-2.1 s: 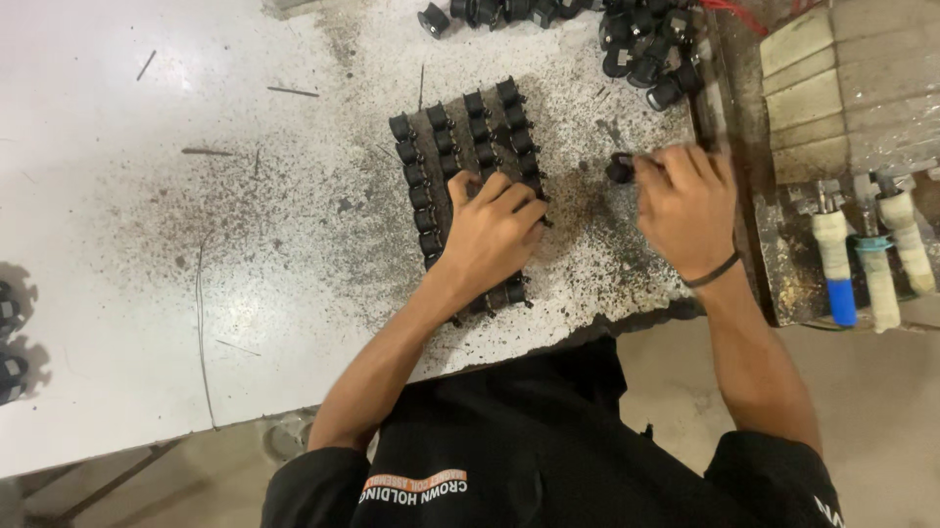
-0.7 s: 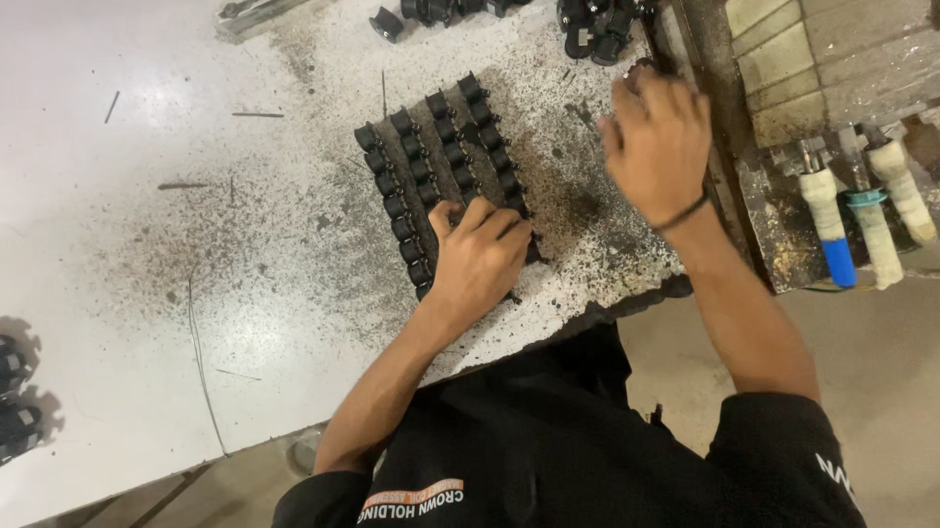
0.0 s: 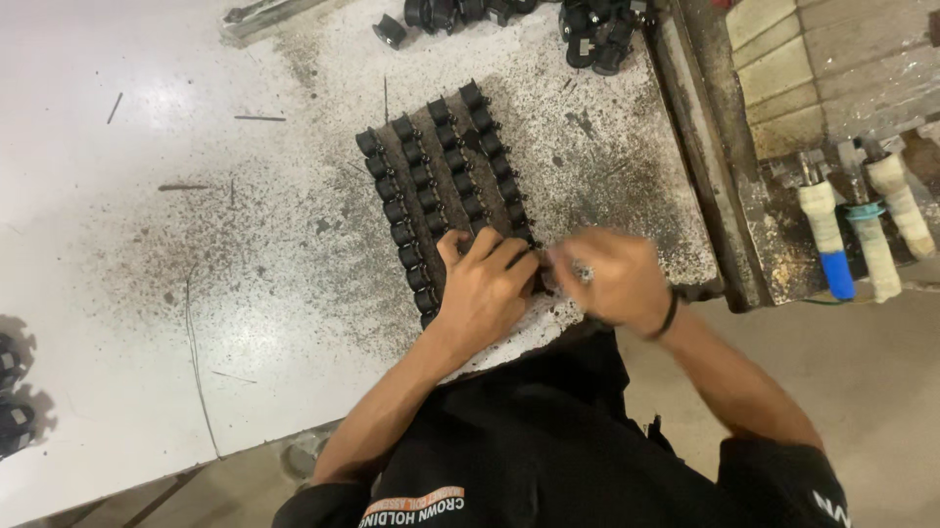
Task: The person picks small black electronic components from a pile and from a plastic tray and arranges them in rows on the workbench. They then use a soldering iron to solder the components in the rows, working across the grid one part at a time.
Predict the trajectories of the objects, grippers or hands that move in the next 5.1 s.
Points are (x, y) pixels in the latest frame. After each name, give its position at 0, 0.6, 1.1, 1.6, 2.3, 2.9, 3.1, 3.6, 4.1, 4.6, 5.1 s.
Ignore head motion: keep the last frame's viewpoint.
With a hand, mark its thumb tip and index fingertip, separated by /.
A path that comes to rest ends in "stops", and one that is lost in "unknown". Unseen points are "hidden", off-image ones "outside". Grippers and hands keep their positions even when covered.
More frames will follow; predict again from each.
small black coil component: hidden (582, 47) (552, 100) (516, 100) hidden hidden hidden hidden hidden hidden hidden
small black coil component: hidden hidden (598, 60) (581, 88) (572, 124) (536, 147) hidden hidden hidden hidden hidden
small black coil component: hidden hidden hidden hidden (615, 31) (615, 31) (608, 37) (547, 175) hidden hidden hidden
small black coil component: hidden hidden hidden hidden hidden hidden hidden hidden (573, 213) (550, 203) hidden
small black coil component: hidden hidden hidden hidden hidden hidden hidden hidden hidden outside (572, 237)
left hand: (529, 277)/(534, 263) (471, 93)/(480, 78) (510, 78)/(519, 64) (517, 117)/(529, 80) (528, 143)/(542, 82) (528, 140)/(540, 84) (538, 156)/(543, 71) (539, 168)/(539, 76) (545, 198)/(552, 73) (550, 198)/(552, 76) (551, 219)/(558, 83)
right hand: (553, 248)/(565, 250) (527, 106)/(527, 90) (566, 112)/(567, 101) (583, 49)/(568, 22) (598, 140)/(586, 127) (550, 152)/(561, 150) (614, 59)/(604, 41) (565, 169)/(572, 171) (586, 209)/(591, 202) (602, 11)/outside (570, 255)/(591, 235)

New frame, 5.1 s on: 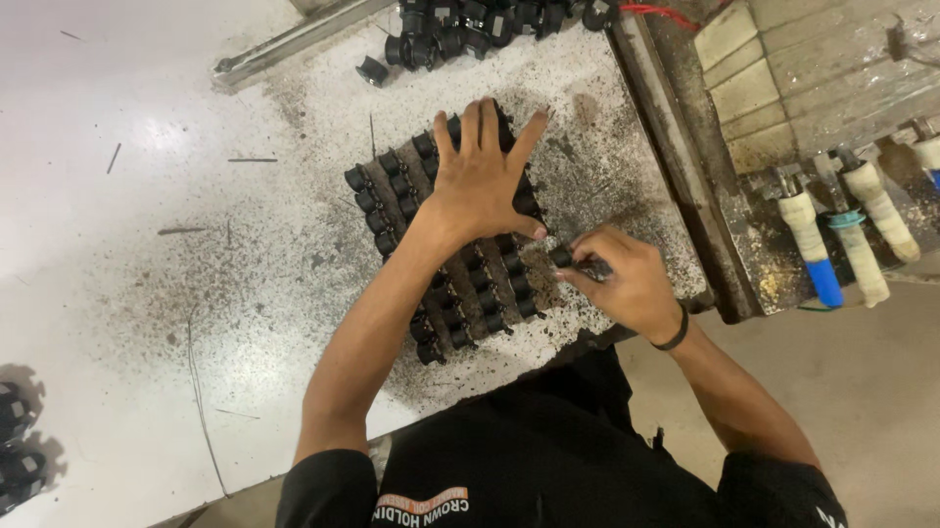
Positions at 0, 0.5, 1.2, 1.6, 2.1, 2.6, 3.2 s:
small black coil component: (561, 257) (542, 248) (539, 234) (537, 226) stops
small black coil component: (598, 15) (603, 10) (591, 228) (552, 269) stops
small black coil component: hidden hidden hidden (568, 51) (575, 305) (565, 294) (561, 289)
left hand: (541, 238)/(539, 109) (537, 238)/(528, 112) (541, 260)/(543, 252) (536, 263)/(546, 246) (551, 283)/(551, 277) (507, 145)/(511, 119) (309, 260)/(289, 236)
right hand: (561, 274)/(580, 253) (615, 37)/(615, 27) (573, 202)/(580, 203) (570, 67)/(566, 44) (579, 307)/(590, 295) (569, 309)/(577, 285) (553, 462)/(527, 450)

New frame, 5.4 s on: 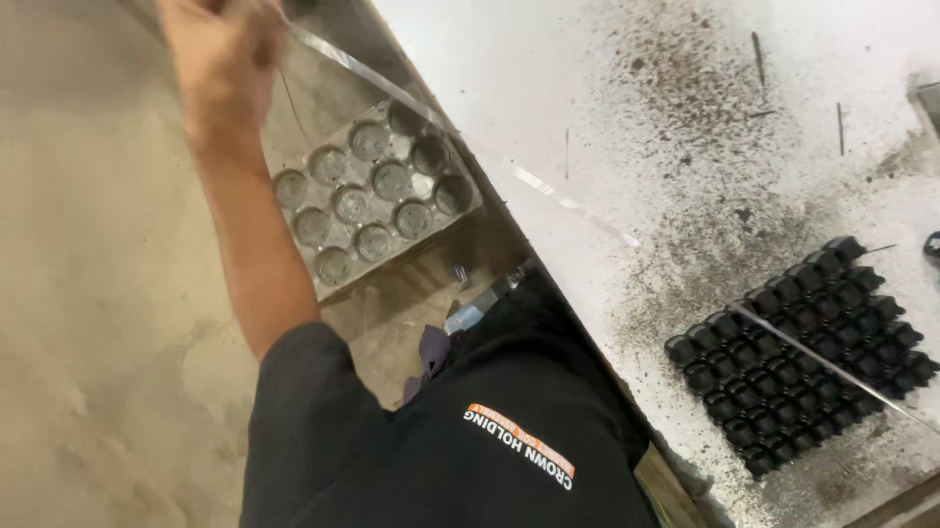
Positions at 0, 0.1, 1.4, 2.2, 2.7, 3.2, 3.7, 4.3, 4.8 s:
solder wire: (514, 173) (521, 189) outside outside outside outside outside (741, 518) (787, 479)
left hand: (300, 69)/(296, 76) (335, 115)/(333, 120) outside outside outside outside outside outside (766, 459)/(803, 475)

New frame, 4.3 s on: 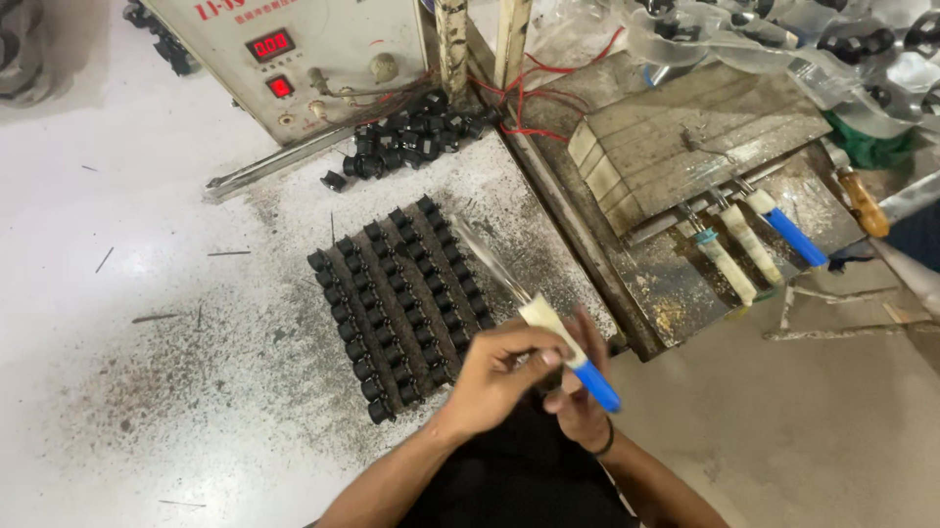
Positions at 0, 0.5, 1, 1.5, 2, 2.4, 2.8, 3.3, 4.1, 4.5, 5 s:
soldering iron with blue and cream handle: (551, 330) (646, 390) (621, 393) (584, 382) (596, 369) (610, 365) (555, 365) (604, 346) (594, 326) (574, 320) (546, 283)
solder wire: (531, 368) (486, 334) (508, 363) (514, 361) (509, 354) (505, 347) (500, 338) (493, 326) (476, 298) (479, 295) (483, 291)
left hand: (548, 353)/(560, 349) (471, 347)/(481, 322) (493, 389)/(501, 362) (500, 387)/(505, 364) (485, 367)/(488, 342) (489, 373)/(493, 345) (500, 374)/(504, 346) (479, 355)/(482, 326) (462, 315)/(465, 288) (480, 332)/(484, 316) (456, 325)/(466, 298)
right hand: (558, 402)/(565, 320) (651, 406)/(649, 377) (631, 413)/(634, 391) (599, 410)/(600, 378) (617, 395)/(612, 366) (635, 384)/(636, 364) (581, 396)/(587, 380) (633, 368)/(636, 343) (622, 345)/(628, 321) (600, 341)/(605, 318) (576, 305)/(580, 287)

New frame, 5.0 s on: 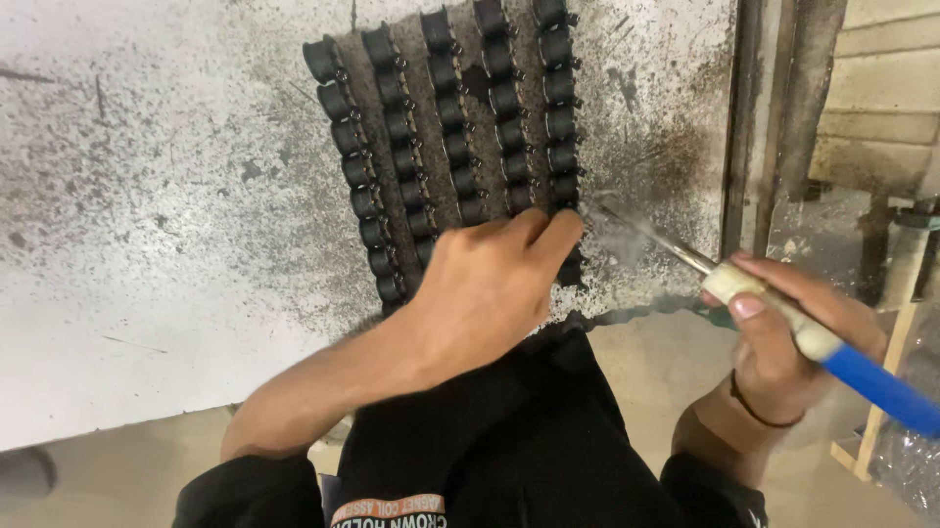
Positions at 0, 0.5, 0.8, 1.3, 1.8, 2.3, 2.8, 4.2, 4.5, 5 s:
soldering iron with blue and cream handle: (767, 308) (740, 287) (688, 311) (754, 261) (742, 263) (757, 228) (796, 207) (762, 218) (766, 212) (787, 127)
solder wire: (581, 183) (580, 170) (577, 159) (572, 140) (575, 128) (578, 116) hidden (583, 114) (577, 82) (566, 21)
left hand: (538, 242)/(570, 211) (544, 207)/(558, 189) (555, 216)/(578, 171) (529, 173)/(552, 138) (542, 186)/(562, 145) (534, 146)/(550, 118) (515, 99)/(558, 81) (537, 147)/(551, 124) (512, 123)/(546, 88) (519, 42)/(532, 32)
right hand: (732, 287)/(744, 254) (735, 284)/(765, 252) (658, 302)/(677, 275) (742, 253)/(766, 225) (695, 253)/(715, 212) (746, 220)/(776, 189) (768, 186)/(774, 158) (749, 206)/(759, 172) (751, 197)/(762, 170) (769, 113)/(821, 88)

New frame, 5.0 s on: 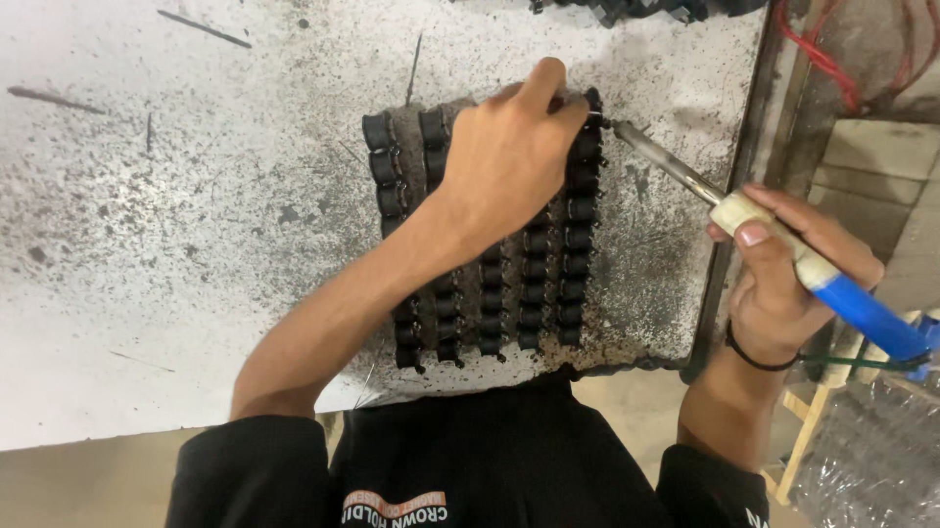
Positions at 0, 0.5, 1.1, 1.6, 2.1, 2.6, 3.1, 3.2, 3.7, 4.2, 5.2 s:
soldering iron with blue and cream handle: (771, 241) (765, 234) (733, 246) (709, 235) (767, 271) (722, 243) (718, 233) (740, 246) (712, 235) (741, 250) (731, 287)
solder wire: (595, 114) (570, 121) (538, 128) (545, 124) (552, 119) (559, 115) (559, 104) (558, 102) (563, 95) hidden hidden
left hand: (551, 125)/(562, 117) (573, 132)/(587, 118) (495, 146)/(524, 114) (534, 148)/(550, 127) (535, 86)/(547, 44) (520, 115)/(532, 108) (524, 120)/(543, 107) (530, 116)/(539, 102) (537, 110)/(543, 92) (540, 105)/(550, 86) (520, 157)/(541, 133)
right hand: (758, 227)/(802, 214) (722, 213)/(754, 185) (721, 241)/(764, 215) (669, 212)/(702, 186) (756, 257)/(772, 234) (704, 228)/(727, 202) (701, 219)/(711, 188) (714, 234)/(731, 198) (697, 224)/(725, 191) (722, 235)/(732, 201) (701, 259)/(714, 224)

